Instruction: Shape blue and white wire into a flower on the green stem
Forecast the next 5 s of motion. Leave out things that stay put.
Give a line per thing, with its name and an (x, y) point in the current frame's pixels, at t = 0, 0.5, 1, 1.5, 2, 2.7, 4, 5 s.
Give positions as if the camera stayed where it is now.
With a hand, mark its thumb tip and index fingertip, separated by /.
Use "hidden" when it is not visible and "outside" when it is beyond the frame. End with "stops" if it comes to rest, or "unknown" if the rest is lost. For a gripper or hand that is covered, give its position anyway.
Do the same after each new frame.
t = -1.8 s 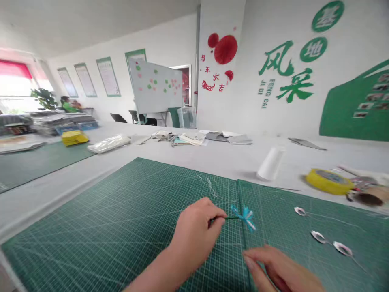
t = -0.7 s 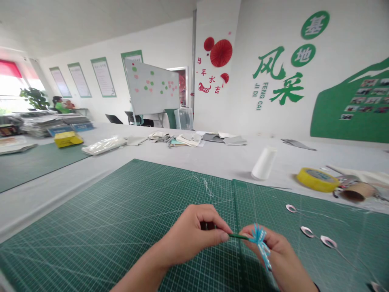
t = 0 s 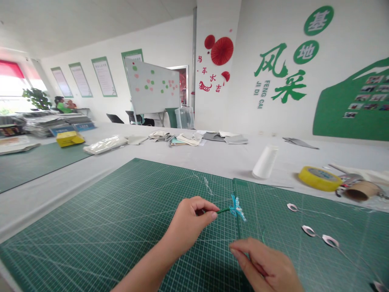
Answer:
blue and white wire flower on green stem: (233, 208) (239, 240) (255, 281) (256, 247) (235, 211) (247, 265) (237, 215) (241, 260)
left hand: (216, 214)/(221, 214) (218, 233)/(230, 237) (228, 266)/(242, 265) (230, 245)/(238, 237) (218, 218)/(224, 215) (221, 252)/(238, 258) (219, 220)/(225, 219) (217, 246)/(235, 253)

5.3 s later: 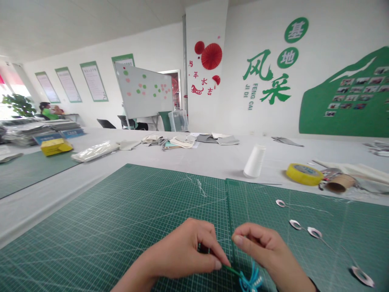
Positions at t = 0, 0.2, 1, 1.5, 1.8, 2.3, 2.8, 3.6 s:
blue and white wire flower on green stem: (247, 281) (251, 275) (223, 209) (230, 232) (245, 272) (248, 253) (233, 219) (228, 230)
left hand: (217, 268)/(236, 270) (222, 265)/(233, 262) (208, 216)/(214, 215) (208, 230)/(221, 233) (215, 259)/(234, 262) (220, 247)/(229, 246) (214, 226)/(220, 224) (208, 229)/(219, 230)
right hand: (231, 236)/(234, 247) (230, 235)/(233, 246) (224, 239)/(227, 252) (234, 247)/(228, 246) (236, 234)/(235, 240) (229, 235)/(233, 247) (227, 234)/(231, 245) (233, 244)/(228, 245)

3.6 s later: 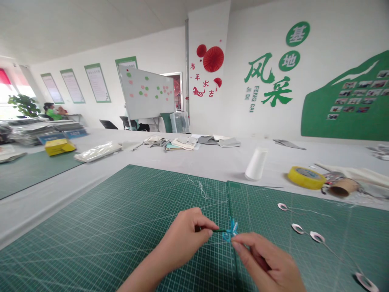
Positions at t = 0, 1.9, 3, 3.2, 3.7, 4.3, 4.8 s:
blue and white wire flower on green stem: (230, 232) (233, 237) (240, 233) (236, 226) (224, 211) (253, 284) (229, 212)
left hand: (209, 231)/(220, 232) (211, 236)/(225, 238) (220, 238)/(227, 234) (218, 234)/(225, 230) (209, 219)/(216, 216) (223, 274)/(244, 272) (214, 222)/(220, 217)
right hand: (234, 246)/(229, 247) (238, 253)/(231, 251) (228, 240)/(235, 254) (225, 241)/(231, 254) (223, 249)/(224, 265) (239, 237)/(238, 247) (226, 243)/(227, 258)

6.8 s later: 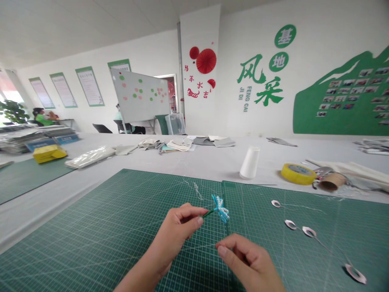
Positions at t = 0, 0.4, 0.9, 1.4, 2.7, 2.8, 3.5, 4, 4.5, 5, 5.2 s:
blue and white wire flower on green stem: (217, 209) (219, 215) (220, 216) (216, 212) (205, 204) (205, 203) (219, 214) (225, 218) (224, 217) stops
left hand: (205, 218)/(210, 214) (204, 222)/(212, 219) (205, 224)/(211, 223) (206, 222)/(208, 218) (203, 213)/(207, 223) (203, 214)/(207, 221) (213, 222)/(216, 232) (218, 226)/(222, 234) (219, 228)/(216, 229) (215, 223)/(218, 224) (217, 225)/(220, 227)
right hand: (218, 245)/(217, 258) (221, 254)/(214, 258) (222, 258)/(214, 263) (221, 240)/(226, 258) (228, 247)/(238, 257) (228, 246)/(238, 257) (234, 234)/(223, 217) (223, 230)/(221, 236) (227, 231)/(225, 239) (225, 233)/(227, 244) (227, 232)/(229, 243)

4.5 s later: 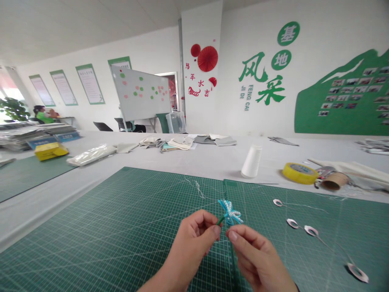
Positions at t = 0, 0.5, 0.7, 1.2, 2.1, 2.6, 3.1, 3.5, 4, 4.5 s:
blue and white wire flower on green stem: (227, 215) (224, 211) (225, 214) (213, 205) (218, 213) (225, 223) (231, 221) (232, 222) (231, 219) (231, 219)
left hand: (223, 227)/(220, 227) (219, 221)/(221, 223) (221, 224)/(223, 226) (212, 214)/(212, 218) (216, 223)/(217, 232) (218, 229)/(224, 235) (216, 228)/(223, 232) (217, 231)/(225, 238) (221, 229)/(224, 234) (224, 233)/(225, 230)
right hand: (230, 229)/(228, 237) (229, 231)/(230, 243) (231, 230)/(232, 241) (230, 231)/(234, 245) (243, 236)/(247, 233) (229, 244)/(234, 233) (247, 233)/(245, 232) (248, 221)/(247, 222) (234, 238)/(230, 216) (226, 230)/(227, 237)

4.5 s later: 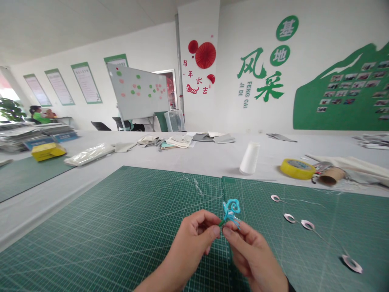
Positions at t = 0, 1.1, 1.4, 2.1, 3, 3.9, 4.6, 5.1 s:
blue and white wire flower on green stem: (229, 215) (223, 211) (223, 209) (232, 220) (233, 218) (227, 212) (225, 209) (231, 213)
left hand: (222, 228)/(223, 226) (218, 222)/(219, 227) (219, 222)/(218, 224) (224, 226)/(224, 240) (231, 234)/(221, 231) (224, 228)/(215, 229) (218, 221)/(215, 227) (221, 229)/(220, 231)
right hand: (223, 226)/(225, 233) (228, 228)/(232, 240) (229, 228)/(234, 241) (226, 236)/(219, 223) (225, 233)/(225, 242) (227, 229)/(225, 241) (236, 224)/(228, 221) (224, 229)/(224, 236)

